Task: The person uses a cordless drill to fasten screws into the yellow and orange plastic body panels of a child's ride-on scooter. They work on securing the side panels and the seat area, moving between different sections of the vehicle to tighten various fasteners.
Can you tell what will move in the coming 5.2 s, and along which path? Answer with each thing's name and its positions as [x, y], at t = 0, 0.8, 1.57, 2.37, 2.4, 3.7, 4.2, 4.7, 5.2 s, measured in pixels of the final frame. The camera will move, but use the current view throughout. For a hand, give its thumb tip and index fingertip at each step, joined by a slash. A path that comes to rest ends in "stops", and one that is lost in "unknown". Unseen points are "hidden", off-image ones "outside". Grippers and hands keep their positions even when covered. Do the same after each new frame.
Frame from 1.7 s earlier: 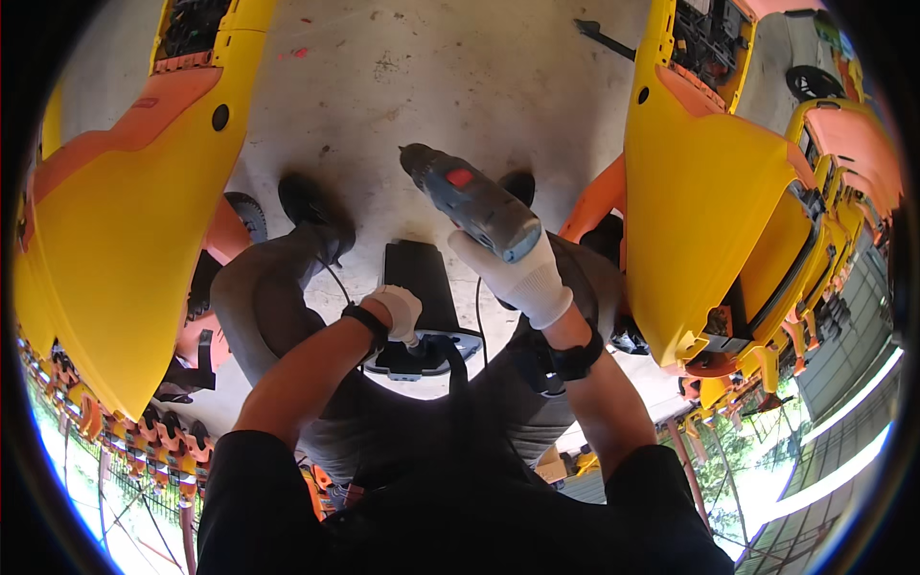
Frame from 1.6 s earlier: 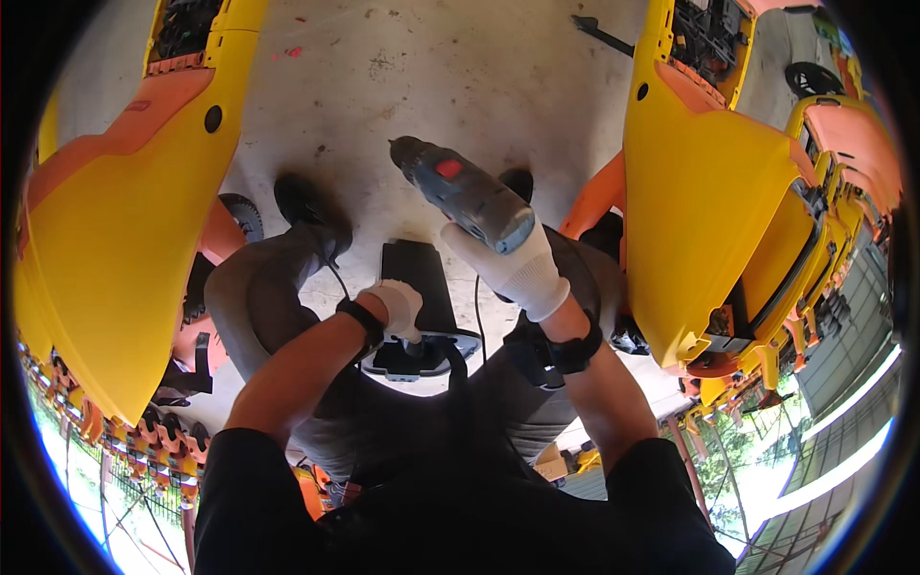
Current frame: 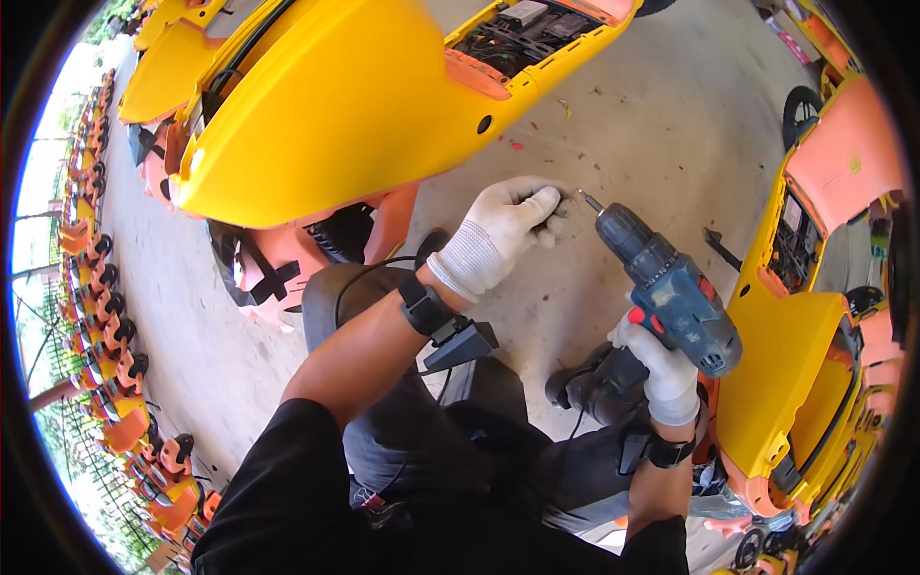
blue cordless drill: [673, 299] [598, 303] [511, 328] [377, 327] [374, 324] [361, 313] [359, 308] [361, 305] [480, 339]
small dark screw: [566, 196] [475, 219] [381, 263] [320, 237] [320, 233] [308, 222] hidden hidden hidden
left hand: [559, 187]/[566, 203] [453, 214]/[465, 231] [369, 246]/[380, 273] [309, 240]/[328, 237] [309, 238]/[327, 234] [309, 226]/[312, 227] [322, 251]/[319, 242] [313, 266]/[312, 256] [358, 263]/[377, 275]
right hand: [634, 331]/[640, 297] [559, 342]/[565, 321] [484, 367]/[485, 344] [395, 337]/[386, 298] [391, 331]/[382, 295] [377, 306]/[376, 287] [371, 306]/[373, 285] [376, 313]/[372, 282] [458, 380]/[456, 350]

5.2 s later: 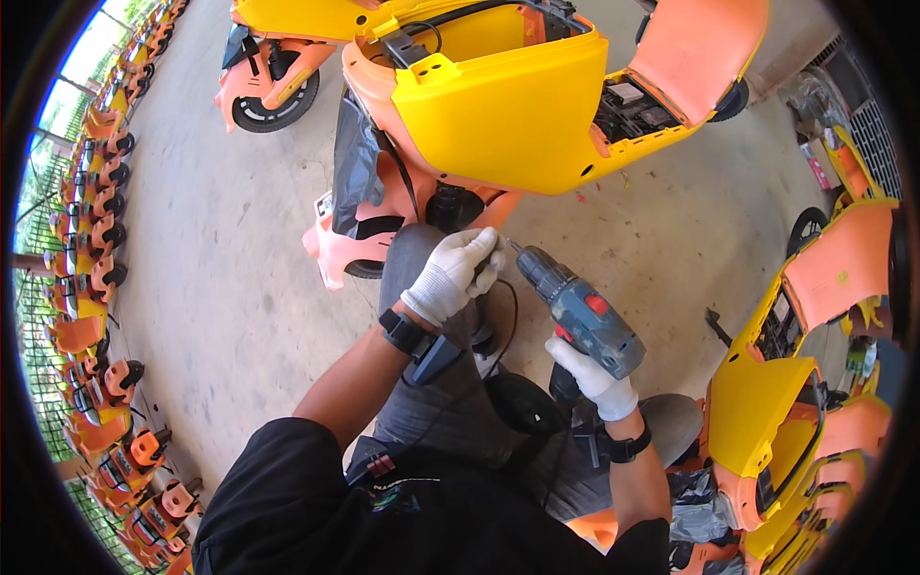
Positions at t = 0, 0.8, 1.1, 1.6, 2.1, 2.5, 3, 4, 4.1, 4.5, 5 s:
blue cordless drill: [581, 315] [599, 348] [609, 349] [621, 353] [631, 353] [625, 354] [623, 357] [607, 323] [605, 320] [594, 305] [578, 270]
small dark screw: hidden hidden hidden [541, 284] [556, 281] [547, 281] [549, 295] [532, 294] [536, 291] [546, 274] [552, 234]
left hand: [489, 231]/[501, 247] [517, 271]/[527, 272] [528, 272]/[539, 269] [536, 270]/[542, 279] [550, 273]/[552, 284] [542, 268]/[544, 282] [544, 279]/[541, 297] [532, 283]/[525, 299] [534, 280]/[525, 297] [547, 264]/[536, 279] [554, 227]/[544, 239]
right hand: [553, 347]/[556, 323] [567, 376]/[572, 345] [578, 375]/[581, 347] [592, 383]/[594, 353] [600, 381]/[601, 356] [593, 384]/[596, 357] [598, 388]/[606, 354] [591, 335]/[587, 344] [587, 329]/[585, 344] [582, 315]/[587, 336] [571, 280]/[571, 298]

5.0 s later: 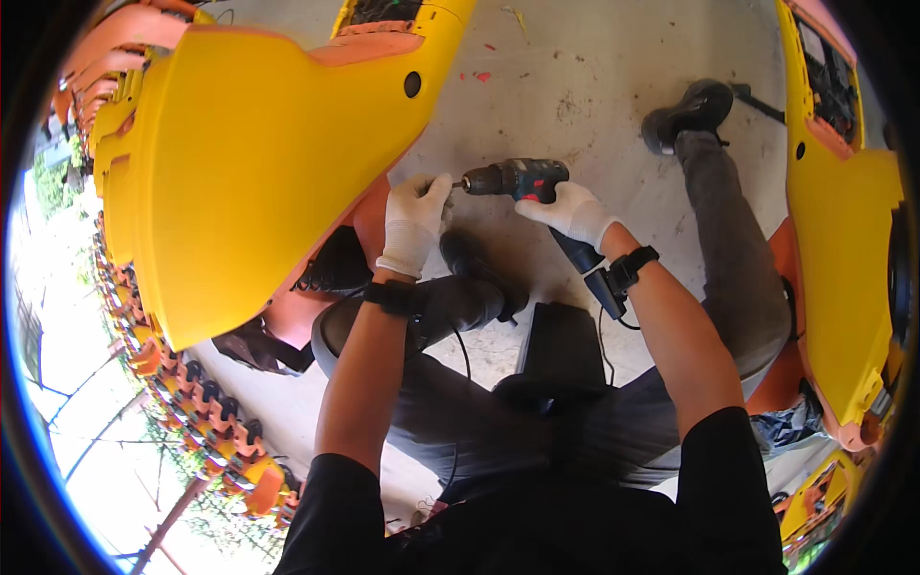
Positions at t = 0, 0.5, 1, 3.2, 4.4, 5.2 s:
blue cordless drill: [528, 183] [520, 175] [511, 175] [491, 169] [550, 113] [653, 59]
small dark screw: [454, 184] [447, 162] [439, 153] [418, 161] hidden hidden
left hand: [447, 178]/[451, 196] [404, 169]/[427, 167] [396, 155]/[417, 150] [394, 180]/[414, 177] [485, 165]/[495, 159] [436, 74]/[451, 68]
right hand: [521, 210]/[548, 213] [512, 193]/[534, 208] [502, 190]/[521, 209] [486, 190]/[501, 189] [536, 126]/[550, 142] [630, 134]/[627, 90]

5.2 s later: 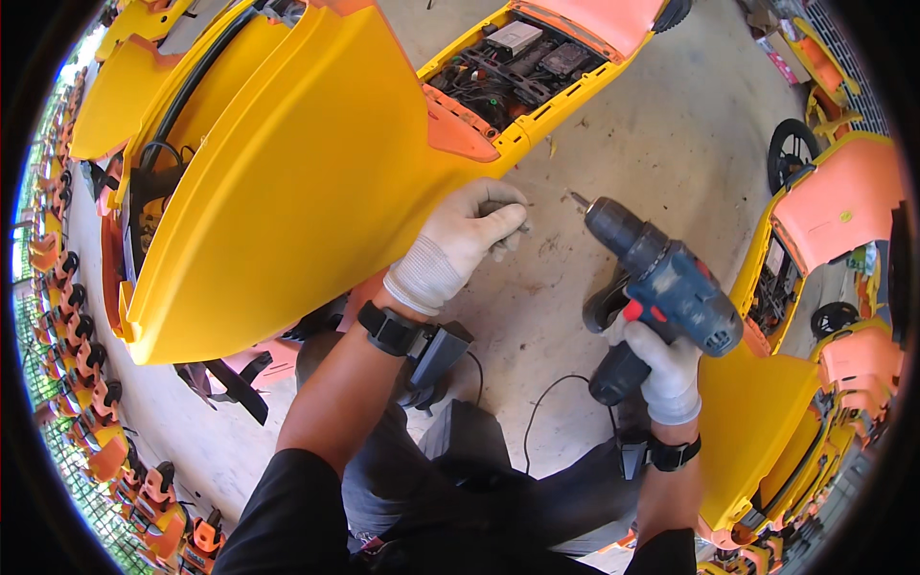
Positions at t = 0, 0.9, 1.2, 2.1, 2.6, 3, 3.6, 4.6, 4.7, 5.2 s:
blue cordless drill: [668, 287] [636, 311] [634, 314] [606, 195] [589, 139] [584, 121] [555, 98] [539, 141] [545, 141] [673, 142]
small dark screw: [529, 206] [528, 228] [527, 235] [517, 160] [505, 143] [495, 139] hidden hidden hidden hidden
left hand: [518, 211]/[524, 207] [520, 214]/[519, 242] [520, 219]/[515, 248] [515, 174]/[521, 171] [516, 154]/[522, 144] [517, 156]/[520, 146] [543, 186]/[556, 180] [563, 176]/[569, 186] [567, 174]/[571, 185] [556, 163]/[565, 164]
right hand: [630, 329]/[640, 296] [604, 343]/[616, 316] [600, 345]/[608, 325] [596, 234]/[595, 205] [581, 181]/[581, 162] [582, 164]/[585, 147] [571, 145]/[583, 137] [568, 119]/[553, 111] [572, 118]/[557, 112] [660, 192]/[656, 156]

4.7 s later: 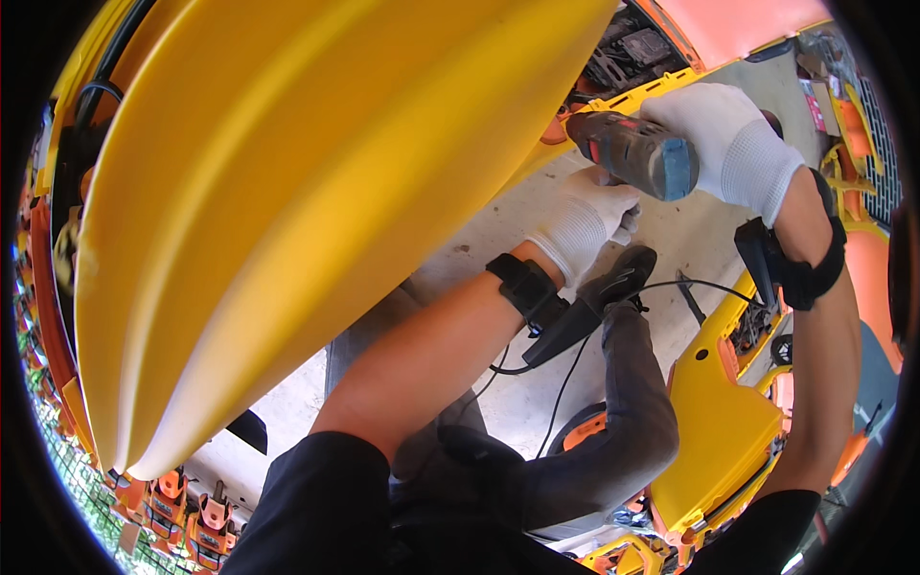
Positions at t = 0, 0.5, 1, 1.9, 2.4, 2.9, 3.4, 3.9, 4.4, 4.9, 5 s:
blue cordless drill: [634, 152] [756, 209] [739, 258] [732, 257] [727, 255] [714, 207] [699, 184] [693, 157] [696, 126] [689, 90] [690, 82]
small dark screw: hidden hidden [635, 169] [636, 179] [631, 176] [609, 129] [601, 117] [595, 110] [594, 105] hidden hidden
left hand: [632, 185]/[633, 197] [627, 171]/[630, 170] [629, 165]/[630, 164] [631, 166]/[626, 186] [624, 160]/[626, 182] [598, 127]/[610, 129] [594, 120]/[607, 122] [593, 124]/[606, 119] [589, 120]/[588, 109] [600, 124]/[594, 106] [602, 124]/[595, 104]
right hand: [674, 141]/[657, 126] [729, 252]/[735, 211] [707, 293]/[711, 261] [703, 295]/[707, 266] [704, 292]/[713, 262] [694, 245]/[697, 222] [685, 223]/[689, 204] [683, 193]/[679, 168] [692, 172]/[689, 145] [699, 141]/[701, 136] [699, 135]/[702, 128]

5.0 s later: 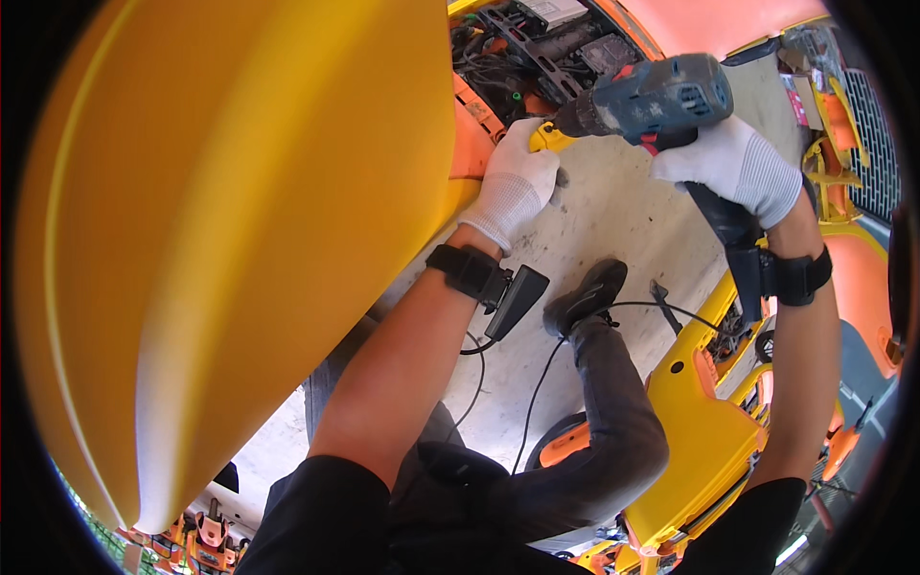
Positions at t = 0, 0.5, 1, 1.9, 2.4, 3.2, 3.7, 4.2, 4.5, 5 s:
blue cordless drill: [654, 102] [629, 71] [634, 78] [611, 75] [795, 168] [618, 434] [612, 476] [645, 411] [629, 421] [588, 436]
black plastic bin: [453, 454] [453, 454] [453, 454] [453, 454] [453, 454] [453, 454] [453, 454] [453, 454] [509, 478] [562, 389]
left hand: [556, 151]/[551, 127] [556, 152]/[549, 128] [557, 151]/[550, 130] [543, 152]/[519, 119] [531, 148]/[514, 131] [567, 286]/[558, 272] [521, 399]/[508, 380] [430, 492]/[425, 478] [427, 478]/[422, 473] [591, 343]/[592, 315]
right hand: [662, 164]/[667, 153] [657, 140]/[655, 120] [664, 148]/[665, 130] [648, 124]/[605, 90] [754, 134]/[746, 76] [593, 445]/[592, 424] [579, 481]/[582, 465] [614, 418]/[613, 407] [602, 428]/[603, 423] [567, 443]/[569, 433]

